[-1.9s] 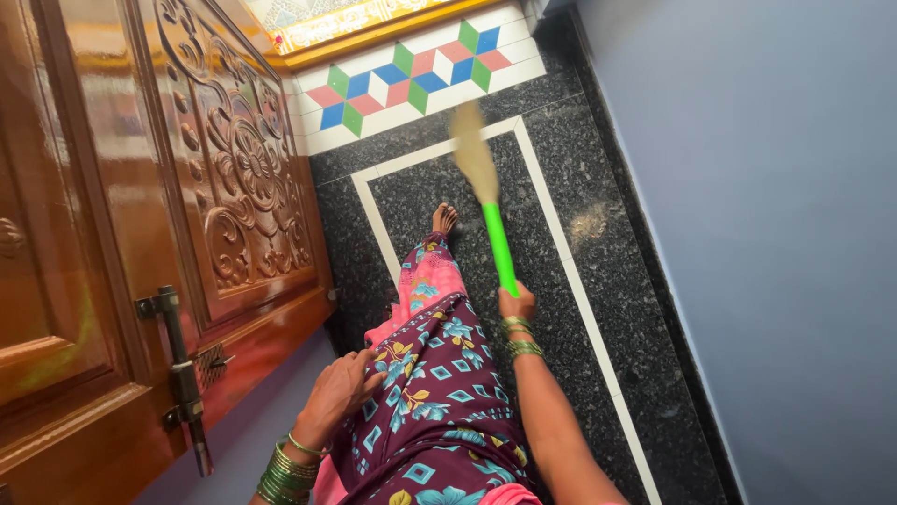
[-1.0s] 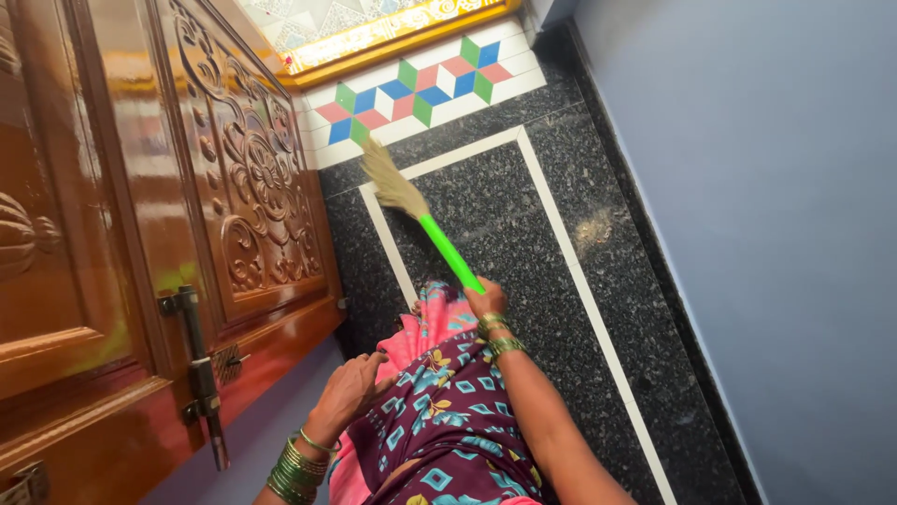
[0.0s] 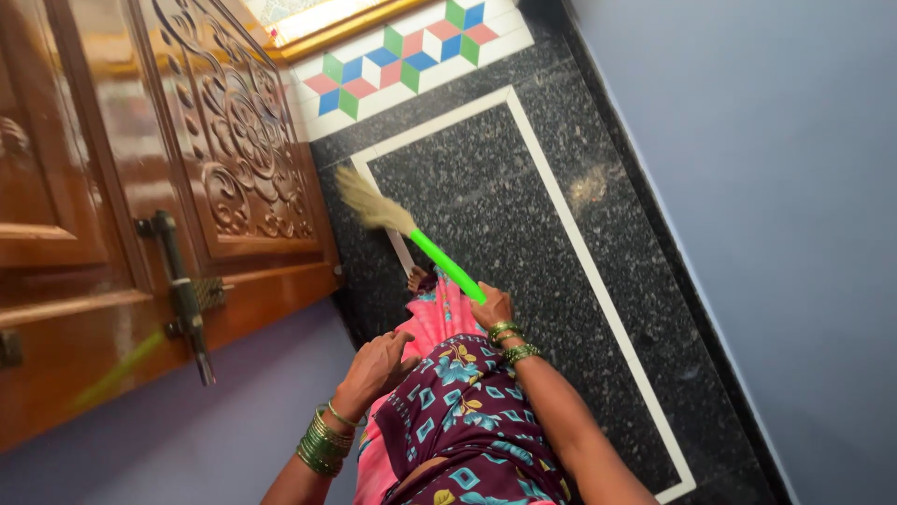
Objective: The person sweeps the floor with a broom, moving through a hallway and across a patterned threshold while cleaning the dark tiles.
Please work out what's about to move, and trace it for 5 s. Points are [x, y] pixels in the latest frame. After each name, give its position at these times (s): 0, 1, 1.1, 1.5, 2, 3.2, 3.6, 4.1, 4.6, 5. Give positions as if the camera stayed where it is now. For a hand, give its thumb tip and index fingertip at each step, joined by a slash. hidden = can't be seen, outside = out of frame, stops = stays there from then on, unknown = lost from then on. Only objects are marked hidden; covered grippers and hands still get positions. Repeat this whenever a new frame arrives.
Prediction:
grass broom with green handle: [416, 236] [455, 304] [467, 314] [566, 291] [444, 369] [471, 393] [544, 349] [460, 438] [571, 403] [502, 407]
left hand: [418, 360]/[408, 340] [442, 428]/[434, 405] [442, 431]/[433, 408] [444, 447]/[434, 423] [441, 444]/[440, 420] [456, 468]/[461, 444] [449, 475]/[458, 453] [480, 503]/[484, 482] outside outside
right hand: [475, 296]/[480, 292] [503, 373]/[510, 359] [512, 380]/[515, 373] [557, 384]/[569, 371] [505, 438]/[504, 414] [516, 483]/[519, 459] [526, 448]/[544, 429] outside/[500, 486] [559, 487]/[574, 471] outside/[531, 500]

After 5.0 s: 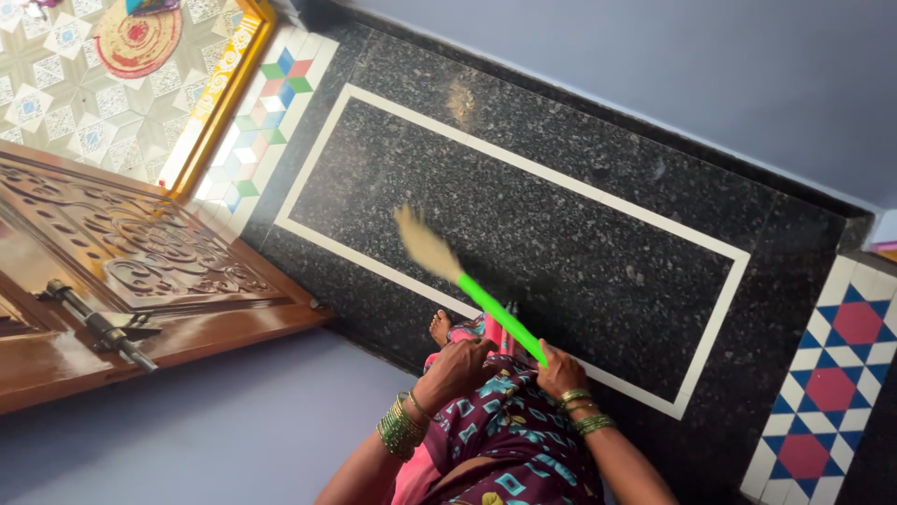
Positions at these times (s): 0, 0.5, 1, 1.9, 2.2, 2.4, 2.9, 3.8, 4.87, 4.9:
grass broom with green handle: [465, 282] [560, 273] [560, 273] [568, 258] [633, 309] [628, 361] [522, 230] [600, 287] [641, 338] [638, 327]
left hand: [500, 370]/[492, 352] [511, 388]/[502, 373] [535, 380]/[535, 361] [564, 401]/[543, 387] [560, 386]/[549, 367] [551, 363]/[551, 347] [529, 334]/[522, 321] [522, 293]/[514, 280] [546, 279]/[544, 263] [550, 281]/[547, 265]
right hand: [541, 359]/[545, 335] [603, 346]/[609, 334] [590, 352]/[586, 366] [587, 336]/[586, 346] [615, 388]/[616, 393] [604, 386]/[604, 397] [533, 279]/[533, 288] [570, 344]/[571, 351] [596, 374]/[595, 380] [593, 366]/[593, 373]

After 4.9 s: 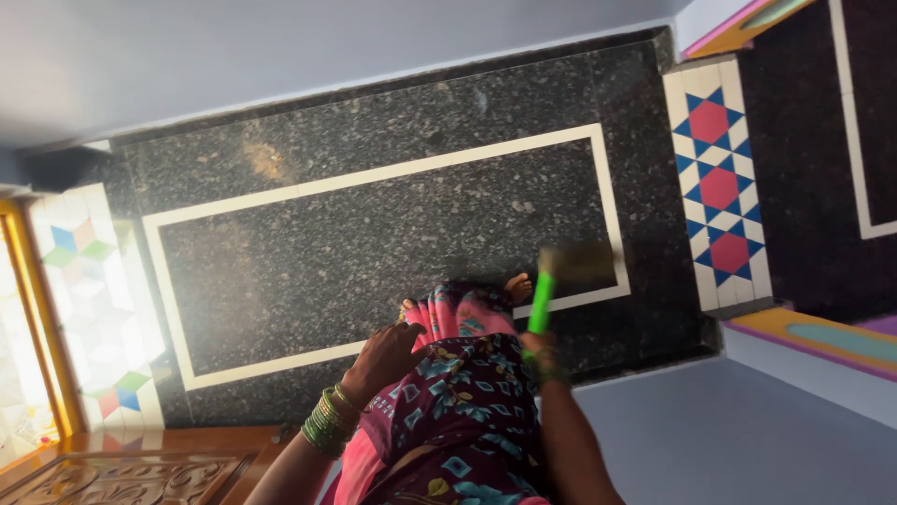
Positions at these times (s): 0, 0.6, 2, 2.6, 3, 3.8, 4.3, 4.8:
grass broom with green handle: [545, 279] [624, 262] [701, 312] [634, 192] [739, 293] [735, 200] [785, 234] [803, 156]
left hand: [430, 352]/[420, 335] [521, 307]/[510, 287] [601, 295]/[590, 278] [627, 291]/[627, 265] [662, 244]/[653, 231] [730, 196]/[719, 180] [773, 188]/[762, 170] [861, 189]/[845, 175]
right hand: [531, 340]/[536, 342] [588, 371]/[600, 364] [658, 344]/[663, 348] [653, 302]/[659, 289] [689, 341]/[695, 345] [716, 304]/[724, 302] [767, 290]/[764, 303] [828, 267]/[828, 258]

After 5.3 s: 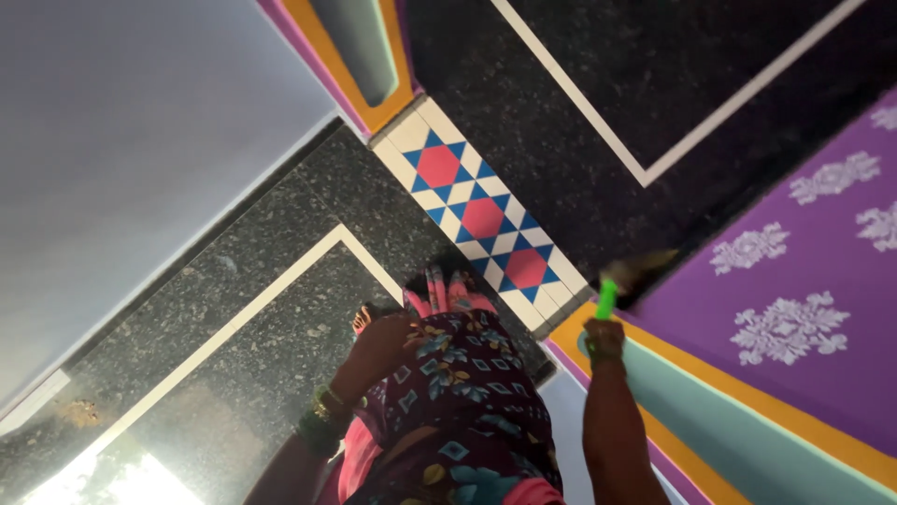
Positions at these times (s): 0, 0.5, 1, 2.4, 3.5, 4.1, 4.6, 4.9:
grass broom with green handle: [610, 283] [480, 214] [639, 268] [624, 140] [646, 89] [800, 31] [707, 31] [662, 11]
left hand: [420, 345]/[418, 330] [456, 327]/[453, 304] [489, 286]/[483, 266] [577, 151]/[569, 138] [657, 85]/[643, 76] [739, 46]/[722, 36] [786, 47]/[763, 45] [801, 8]/[791, 3]
right hand: [586, 328]/[587, 333] [542, 299]/[543, 288] [591, 320]/[595, 329] [627, 217]/[633, 219] [661, 163]/[673, 158] [785, 128]/[792, 125] [727, 100]/[733, 104] [738, 83]/[733, 74]

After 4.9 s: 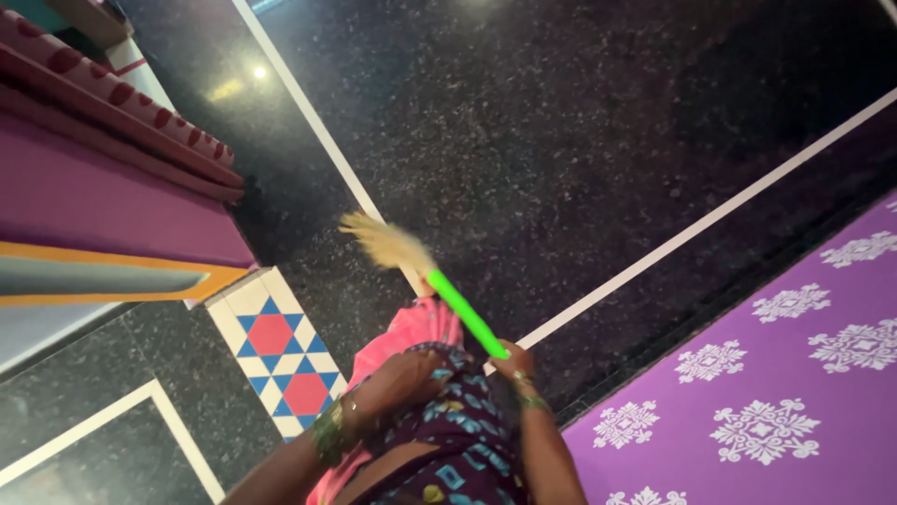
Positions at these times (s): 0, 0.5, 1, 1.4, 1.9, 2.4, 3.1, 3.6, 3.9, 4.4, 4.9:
grass broom with green handle: [436, 278] [605, 315] [469, 216] [555, 201] [537, 178] [450, 119] [519, 75] [419, 68] [497, 7] [393, 59] [335, 86]
left hand: [439, 384]/[444, 368] [455, 311]/[465, 296] [462, 258]/[470, 247] [466, 225]/[458, 216] [453, 217]/[447, 208] [471, 149]/[467, 138] [485, 92]/[474, 86] [484, 95]/[470, 96] [463, 98]/[448, 101] [418, 90]/[407, 100] [395, 86]/[384, 94]
right hand: [490, 362]/[494, 348] [575, 353]/[578, 359] [512, 284]/[513, 283] [560, 297]/[562, 296] [543, 230]/[550, 233] [532, 174]/[534, 157] [541, 115]/[551, 116] [515, 78]/[510, 66] [538, 56]/[547, 53] [450, 87]/[455, 82] [431, 62]/[419, 52]

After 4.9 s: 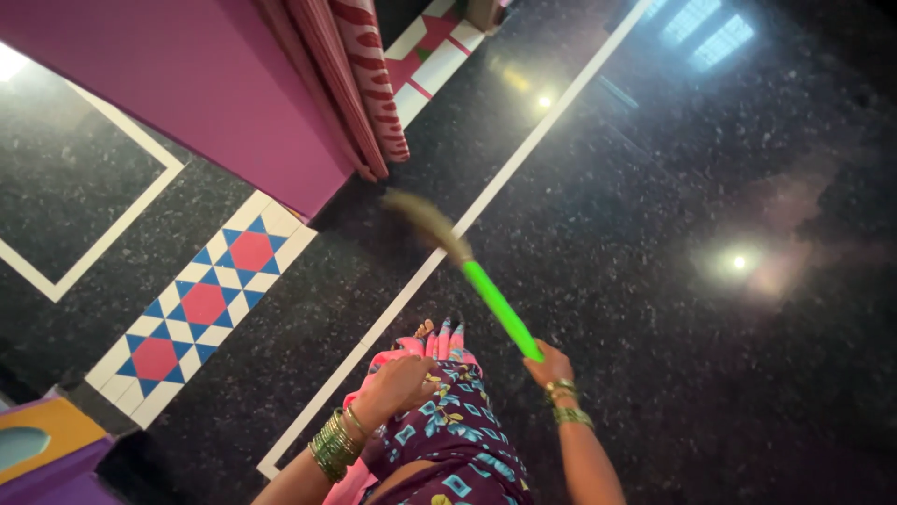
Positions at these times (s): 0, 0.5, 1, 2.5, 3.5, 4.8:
grass broom with green handle: [469, 267] [542, 247] [397, 267] [431, 350] [288, 357] [269, 356]
left hand: [436, 386]/[433, 367] [414, 371]/[407, 356] [412, 365]/[402, 355] outside/[341, 499] outside outside
right hand: [523, 359]/[534, 339] [537, 292]/[550, 298] [466, 328]/[468, 319] [464, 460]/[471, 451] [341, 445]/[347, 437] [307, 455]/[312, 453]

